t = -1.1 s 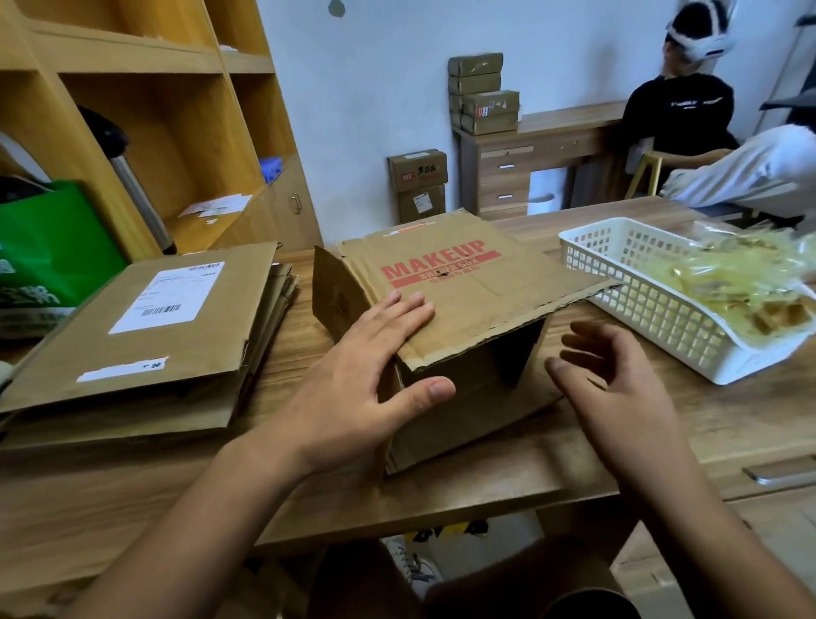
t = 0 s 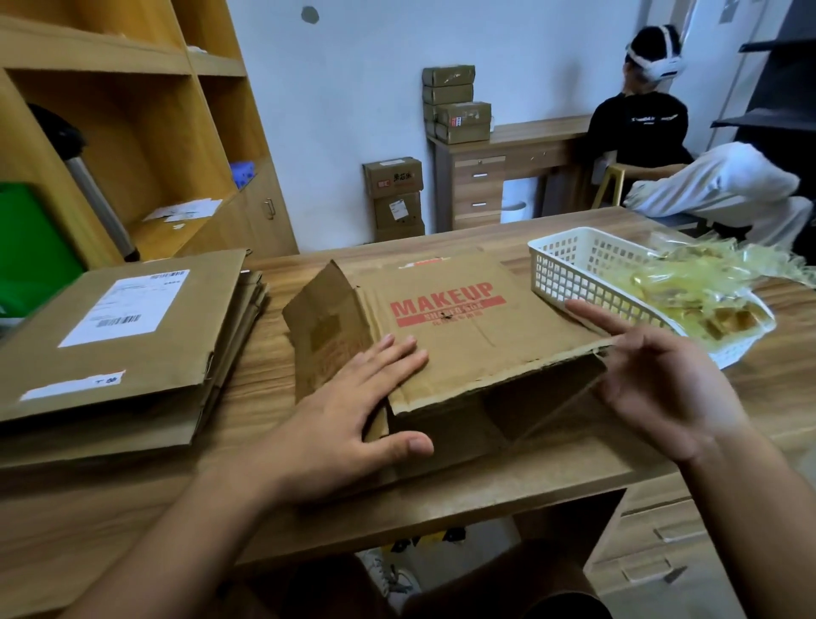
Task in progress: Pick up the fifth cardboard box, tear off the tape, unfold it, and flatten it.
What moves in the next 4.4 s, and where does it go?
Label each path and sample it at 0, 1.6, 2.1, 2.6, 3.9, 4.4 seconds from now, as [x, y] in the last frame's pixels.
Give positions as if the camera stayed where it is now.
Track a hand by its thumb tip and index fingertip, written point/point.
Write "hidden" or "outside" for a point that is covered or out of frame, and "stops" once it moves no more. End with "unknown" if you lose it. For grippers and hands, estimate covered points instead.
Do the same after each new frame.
brown cardboard box with red MAKEUP print: [433, 338] [429, 364] [225, 270] [95, 308] [112, 343] [91, 308]
left hand: [433, 434]/[431, 346] [344, 410]/[313, 345] [60, 329]/[61, 265] outside [46, 368]/[77, 336] [32, 328]/[53, 300]

